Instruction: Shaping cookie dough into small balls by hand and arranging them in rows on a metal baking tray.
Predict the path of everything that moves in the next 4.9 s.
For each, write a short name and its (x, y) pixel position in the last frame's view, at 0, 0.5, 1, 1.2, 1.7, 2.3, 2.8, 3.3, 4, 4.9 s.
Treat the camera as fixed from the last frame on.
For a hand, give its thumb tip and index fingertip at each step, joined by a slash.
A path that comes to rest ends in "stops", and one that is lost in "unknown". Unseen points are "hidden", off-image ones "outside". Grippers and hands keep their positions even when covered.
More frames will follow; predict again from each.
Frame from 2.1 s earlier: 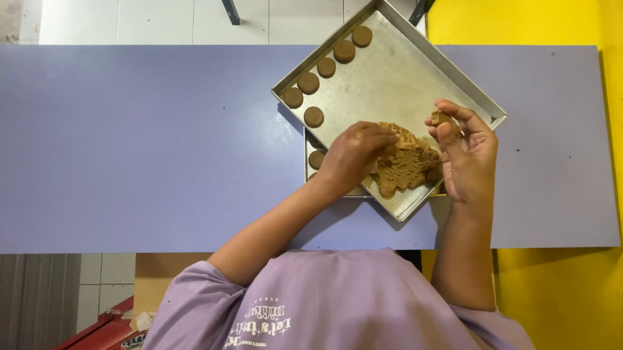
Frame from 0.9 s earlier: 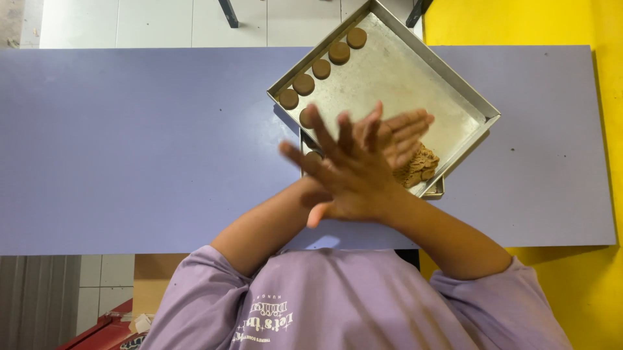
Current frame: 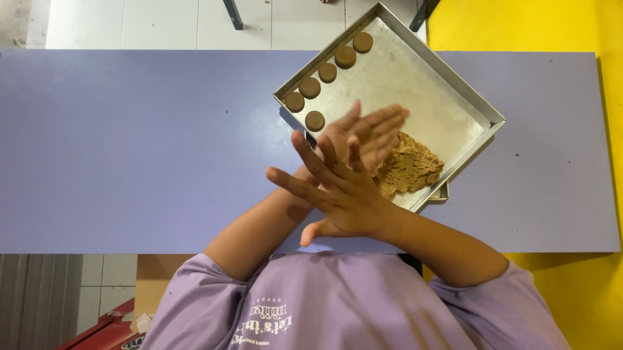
small brown cookie dough ball: hidden hidden hidden hidden (335, 162) (393, 140) (393, 130) (400, 133) (401, 128) (409, 121)
left hand: (355, 103)/(400, 106) (341, 99)/(387, 101) (330, 103)/(382, 107) (325, 105)/(373, 103) (319, 115)/(365, 105) (353, 139)/(362, 121) (346, 145)/(355, 135) (344, 146)/(355, 139) stops
right hand: (300, 251)/(272, 173) (319, 200)/(310, 112) (316, 180)/(303, 115) (316, 179)/(300, 130) (336, 171)/(326, 155) (386, 139)/(384, 128) (383, 137)/(390, 114) (406, 126)/(393, 118) (401, 120)/(396, 111) (409, 122)/(403, 110)

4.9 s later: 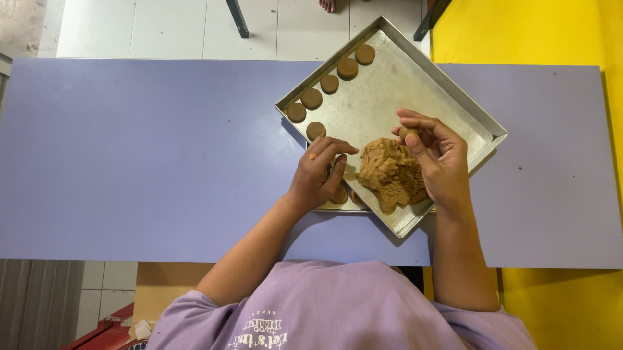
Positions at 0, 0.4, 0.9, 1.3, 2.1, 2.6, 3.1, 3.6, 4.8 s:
small brown cookie dough ball: (409, 133) (413, 130) (412, 139) (410, 135) (395, 144) (393, 143) hidden hidden hidden
left hand: (342, 156)/(354, 154) (341, 155)/(353, 154) (342, 157)/(354, 154) (343, 158)/(354, 155) (340, 158)/(353, 154) (339, 149)/(352, 133) (379, 154)/(378, 157) (337, 127)/(392, 131) (332, 131)/(386, 138)
right hand: (408, 135)/(403, 122) (410, 135)/(410, 113) (419, 134)/(405, 125) (411, 132)/(405, 119) (399, 143)/(392, 130) (388, 146)/(388, 128) (371, 152)/(382, 89) (379, 152)/(388, 90) (327, 205)/(324, 135)

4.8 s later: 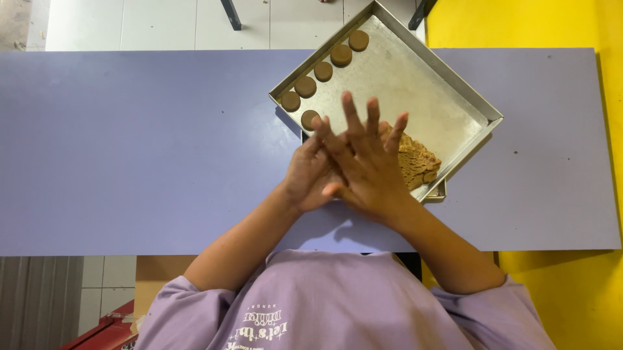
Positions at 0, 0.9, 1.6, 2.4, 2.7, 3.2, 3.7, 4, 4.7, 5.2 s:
small brown cookie dough ball: hidden hidden (347, 154) hidden hidden (357, 131) (356, 126) (363, 122) (344, 134) (350, 138)
left hand: (326, 118)/(382, 124) (330, 127)/(381, 137) (337, 141)/(360, 148) (342, 151)/(343, 127) (318, 134)/(354, 120) (314, 135)/(365, 126) (305, 132)/(351, 117) (311, 142)/(353, 120) (311, 163)/(350, 113) (318, 176)/(362, 129)
right hand: (323, 193)/(318, 122) (320, 206)/(314, 129) (427, 119)/(433, 114) (341, 162)/(334, 139) (339, 172)/(336, 131) (354, 161)/(359, 105) (354, 168)/(363, 110) (360, 163)/(371, 103) (333, 199)/(328, 151) (351, 187)/(355, 135)

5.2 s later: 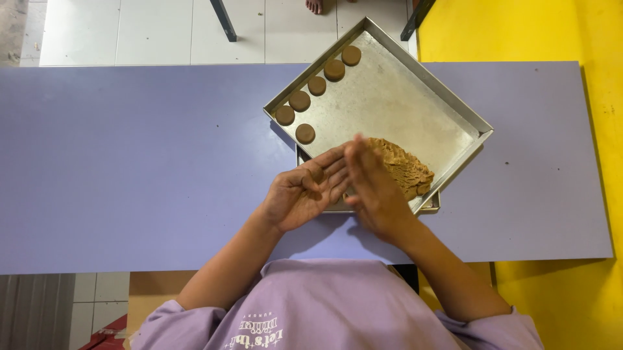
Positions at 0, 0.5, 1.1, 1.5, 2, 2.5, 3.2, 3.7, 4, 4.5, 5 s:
small brown cookie dough ball: (343, 153) (350, 157) (390, 88) (326, 114) (321, 120) stops
left hand: (313, 191)/(355, 144) (307, 198)/(350, 151) (272, 145)/(286, 118) (265, 146)/(278, 123) stops
right hand: (345, 201)/(348, 151) (351, 189)/(354, 149) (384, 96)/(382, 81) (329, 130)/(319, 113) (332, 136)/(320, 105) (326, 148)/(313, 116) (322, 138)/(309, 108) (328, 146)/(318, 123) (326, 145)/(318, 116) (326, 128)/(312, 89) (334, 137)/(312, 102)

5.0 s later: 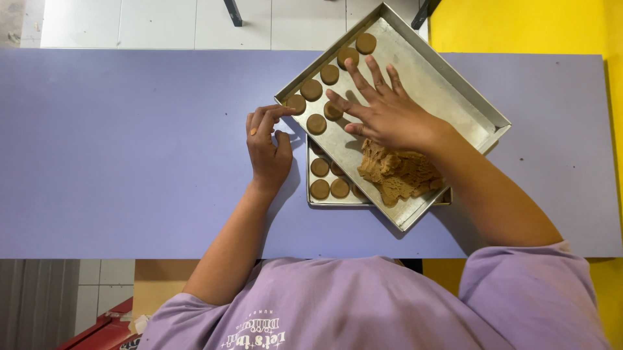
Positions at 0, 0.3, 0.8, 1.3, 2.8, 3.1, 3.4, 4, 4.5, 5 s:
left hand: (275, 140)/(294, 115) (275, 136)/(294, 116) (274, 136)/(293, 114) (277, 137)/(297, 116) (350, 156)/(380, 145) (349, 159)/(378, 149) (345, 159)/(373, 152) (346, 162)/(375, 157) (345, 159)/(373, 144) (347, 161)/(375, 145)
right hand: (347, 128)/(326, 91) (335, 137)/(323, 108) (339, 133)/(333, 104) (379, 175)/(366, 150) (397, 130)/(389, 127) (411, 130)/(389, 115) (397, 137)/(394, 118) (399, 133)/(399, 107) (400, 143)/(387, 116) (382, 153)/(382, 147)

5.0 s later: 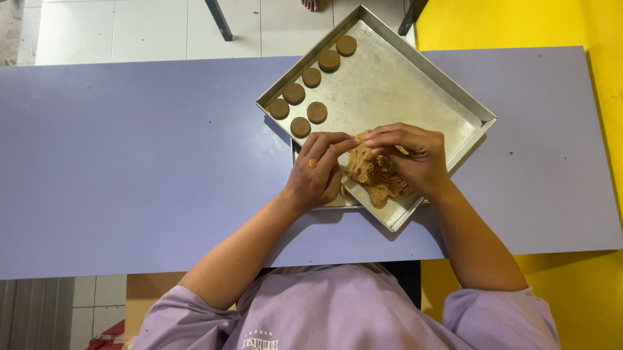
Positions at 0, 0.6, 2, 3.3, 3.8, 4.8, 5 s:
left hand: (330, 161)/(357, 142) (333, 161)/(357, 142) (338, 162)/(356, 129) (342, 173)/(361, 131) (340, 175)/(361, 131) (345, 174)/(363, 127) (346, 174)/(360, 126)
right hand: (365, 150)/(364, 144) (364, 147)/(361, 141) (359, 162)/(346, 148) (362, 150)/(358, 142) (364, 153)/(358, 145) (370, 152)/(367, 134) (359, 147)/(357, 127)

